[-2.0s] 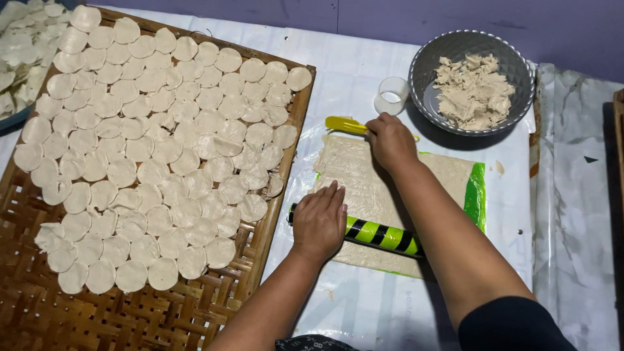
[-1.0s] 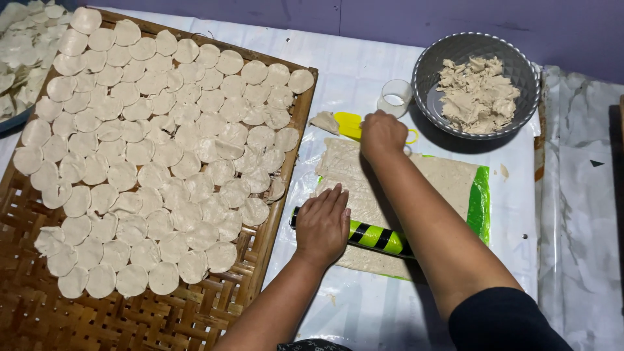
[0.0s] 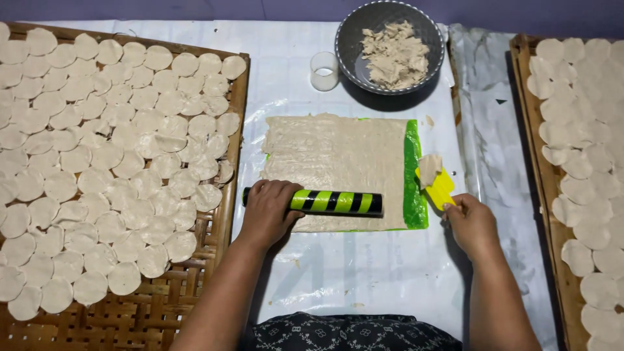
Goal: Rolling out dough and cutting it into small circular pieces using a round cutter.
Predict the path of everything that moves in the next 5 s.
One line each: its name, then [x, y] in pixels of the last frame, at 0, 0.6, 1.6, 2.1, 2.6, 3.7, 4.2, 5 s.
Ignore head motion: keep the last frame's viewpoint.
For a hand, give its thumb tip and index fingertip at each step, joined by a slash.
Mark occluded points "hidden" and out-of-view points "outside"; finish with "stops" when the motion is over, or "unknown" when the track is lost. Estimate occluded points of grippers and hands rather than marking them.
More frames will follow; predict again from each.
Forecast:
green and black striped rolling pin: [313, 201] [317, 191] [391, 181] [384, 172] [382, 159] [397, 162] [389, 190] [403, 228]
yellow plastic spatula: [450, 205] [422, 221] [513, 225] [513, 225] [513, 225] [513, 225] [513, 225] [514, 239]
beige dough scrap: [429, 169] [409, 182] hidden hidden hidden hidden hidden hidden
left hand: [303, 216]/[300, 189] [311, 209]/[299, 183] [380, 195]/[382, 168] [382, 148]/[372, 123] [377, 118]/[364, 94] [377, 175]/[375, 146] [389, 160]/[375, 129] [362, 232]/[375, 210]
right hand: [448, 205]/[448, 206] [420, 234]/[422, 208] [430, 205]/[437, 174] [415, 155]/[424, 139] [414, 119]/[424, 104] [443, 135]/[440, 138] [422, 170]/[426, 147] [493, 242]/[501, 221]

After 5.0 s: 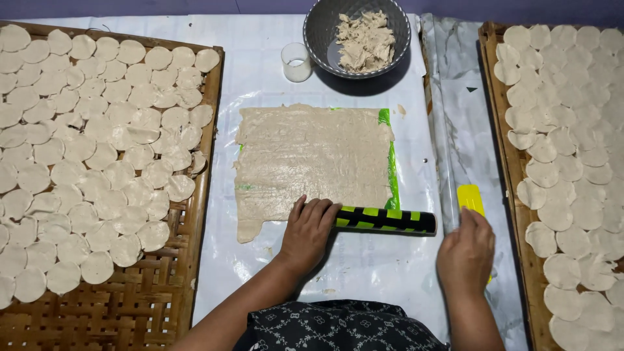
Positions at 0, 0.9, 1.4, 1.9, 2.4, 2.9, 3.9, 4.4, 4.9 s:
green and black striped rolling pin: [365, 218] [325, 180] [325, 180] [325, 180] [325, 180] [331, 176] [350, 191] [348, 162] [341, 168]
yellow plastic spatula: [476, 227] [339, 204] [260, 228] [306, 245] [325, 252] [408, 222] [476, 240] [476, 240] [470, 252]
beige dough scrap: [248, 231] [248, 231] [248, 231] [248, 231] [289, 227] hidden hidden hidden hidden
left hand: [324, 223]/[336, 201] [291, 264]/[291, 254] [249, 250]/[225, 238] [240, 245]/[228, 236] [260, 247]/[249, 225] [316, 187]/[310, 162] [342, 200]/[339, 171] [346, 132]/[329, 102] [334, 184]/[330, 157]
right hand: [457, 231]/[466, 209] [339, 208]/[341, 200] [256, 231]/[258, 228] [293, 243]/[307, 243] [315, 247]/[323, 257] [409, 233]/[403, 205] [389, 203]/[407, 174] [396, 132]/[405, 113] [465, 265]/[478, 237]

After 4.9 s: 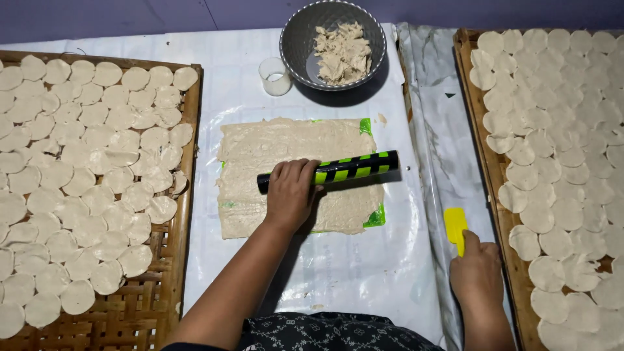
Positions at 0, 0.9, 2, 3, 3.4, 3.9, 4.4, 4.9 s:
green and black striped rolling pin: [329, 173] [282, 169] [282, 169] [289, 170] [295, 166] [350, 163] [345, 146] [350, 173]
yellow plastic spatula: [461, 248] [372, 55] [389, 85] [431, 192] [471, 210] stops
small lump of dough: hidden hidden [351, 74] [376, 154] [376, 154] hidden hidden hidden
left hand: [322, 189]/[316, 162] [328, 81]/[296, 60] [298, 96]/[285, 76] [280, 192]/[267, 167] [282, 184]/[268, 158] [340, 171]/[329, 141] [326, 125]/[310, 95] [333, 137]/[316, 114]
right hand: [458, 261]/[468, 232] [369, 52]/[364, 51] [378, 78]/[373, 83] [429, 198]/[422, 175] [449, 206]/[458, 183] [379, 158]/[390, 135] [371, 118]/[381, 93] [387, 134]/[395, 113]

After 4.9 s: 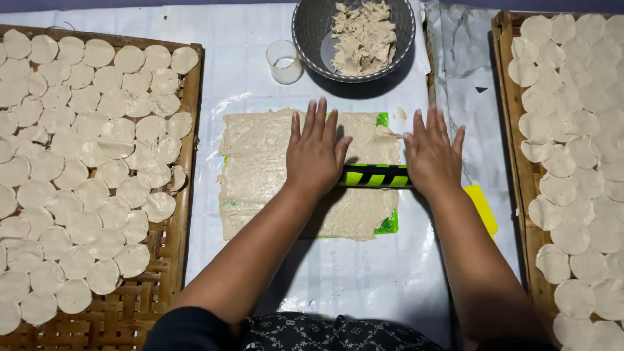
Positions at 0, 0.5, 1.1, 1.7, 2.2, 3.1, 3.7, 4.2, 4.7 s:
green and black striped rolling pin: [363, 176] [360, 192] [366, 203] [359, 218] [362, 138] [364, 101] [364, 138] [359, 111] [358, 92]
left hand: [347, 137]/[331, 110] [339, 176]/[327, 144] [347, 174]/[333, 143] [320, 224]/[331, 200] [340, 132]/[326, 111] [351, 111]/[331, 87] [326, 148]/[331, 122] [339, 93]/[322, 93] [321, 107]/[322, 74]
right hand: [407, 136]/[419, 112] [400, 177]/[412, 148] [404, 175]/[409, 149] [409, 235]/[412, 211] [398, 131]/[413, 113] [383, 105]/[405, 84] [402, 151]/[400, 125] [385, 85]/[401, 81] [402, 106]/[398, 80]

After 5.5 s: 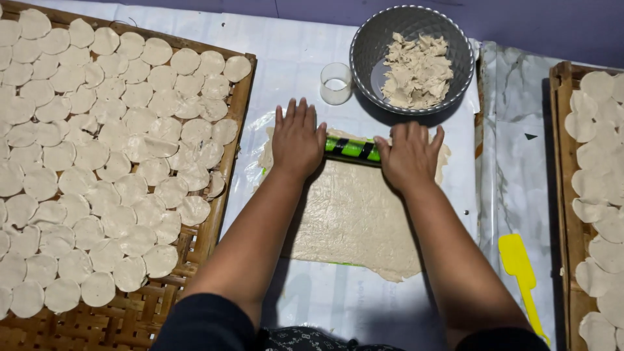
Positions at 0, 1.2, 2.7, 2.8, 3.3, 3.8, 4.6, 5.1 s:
green and black striped rolling pin: [348, 149] [293, 210] [298, 211] [298, 201] [295, 194] [381, 224] [385, 269] [469, 170]
left hand: [323, 124]/[310, 105] [273, 178]/[263, 150] [275, 214]/[266, 185] [283, 197]/[271, 165] [282, 182]/[271, 151] [348, 227]/[351, 200] [357, 278]/[354, 238] [279, 250]/[263, 216]
right hand: [377, 138]/[396, 129] [324, 199]/[337, 171] [339, 225]/[325, 196] [326, 210]/[334, 178] [313, 196]/[327, 160] [413, 239]/[402, 206] [415, 281]/[429, 248] [450, 210]/[477, 206]

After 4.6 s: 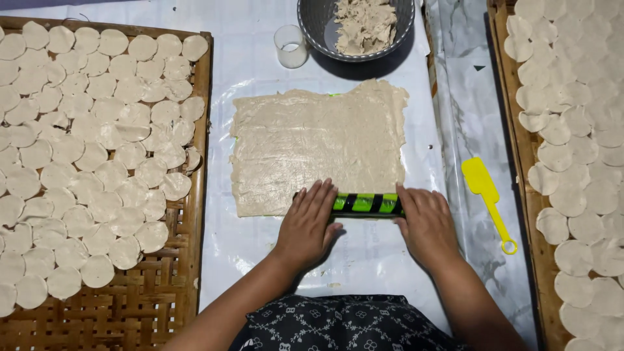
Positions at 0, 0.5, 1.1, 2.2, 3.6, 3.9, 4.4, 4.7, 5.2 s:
green and black striped rolling pin: [362, 205] [430, 105] [411, 91] stops
translucent round cutter: [291, 47] [291, 47] [299, 45] [252, 190] [253, 190] [253, 190] [265, 179] [288, 187] [287, 189]
left hand: [340, 222]/[331, 186] [264, 211]/[243, 182] [244, 212]/[234, 186] [237, 210]/[230, 186] [239, 210]/[230, 185] [238, 210]/[230, 185] [235, 210]/[228, 185] [234, 210]/[227, 184] [235, 205]/[221, 181]
right hand: [396, 216]/[403, 183] [422, 150]/[446, 141] [309, 68]/[299, 43] [265, 205]/[265, 200] [238, 199]/[244, 178] [239, 199]/[242, 176] [254, 175]/[258, 156] [277, 192]/[282, 172] [272, 198]/[277, 181]

